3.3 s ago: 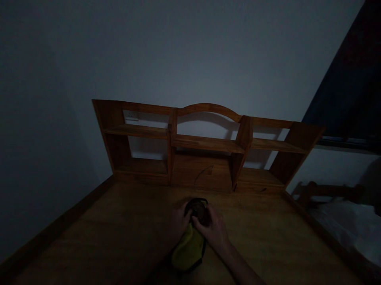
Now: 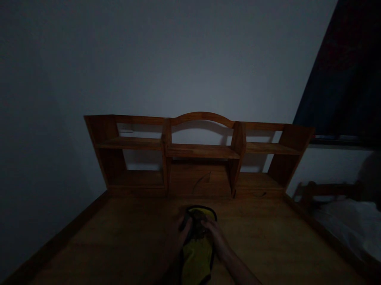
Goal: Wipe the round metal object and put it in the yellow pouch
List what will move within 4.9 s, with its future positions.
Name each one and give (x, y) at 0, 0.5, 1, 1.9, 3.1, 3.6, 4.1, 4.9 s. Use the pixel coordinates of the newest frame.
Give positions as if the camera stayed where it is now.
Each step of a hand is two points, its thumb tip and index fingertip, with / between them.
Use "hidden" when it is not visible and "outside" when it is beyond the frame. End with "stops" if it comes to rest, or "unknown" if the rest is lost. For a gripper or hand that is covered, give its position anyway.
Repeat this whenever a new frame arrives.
small round shiny object: (198, 226) (195, 230) (207, 219) (199, 224) (197, 230) stops
yellow cloth with black trim: (197, 252) (195, 258) (198, 254) (198, 259) (198, 268) hidden hidden (202, 263)
left hand: (191, 219)/(192, 217) (189, 219)/(190, 216) (200, 227)/(198, 214) (192, 221)/(193, 214) (192, 224)/(193, 219) unknown
right hand: (202, 221)/(198, 218) (194, 239)/(195, 223) (208, 217)/(205, 208) (204, 228)/(204, 217) (192, 249)/(195, 212) (198, 248)/(194, 216) (196, 240)/(195, 214) (193, 243)/(194, 213)

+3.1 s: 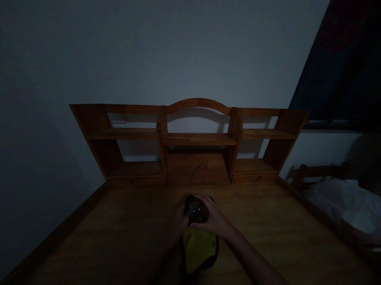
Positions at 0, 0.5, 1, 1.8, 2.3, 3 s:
yellow cloth with black trim: (199, 244) hidden hidden (203, 239) (198, 237) (191, 235)
right hand: (193, 228)/(195, 196) (198, 227)/(194, 199) (197, 221)/(194, 198) (194, 223)/(193, 197) (192, 228)/(193, 199) (190, 230)/(194, 196)

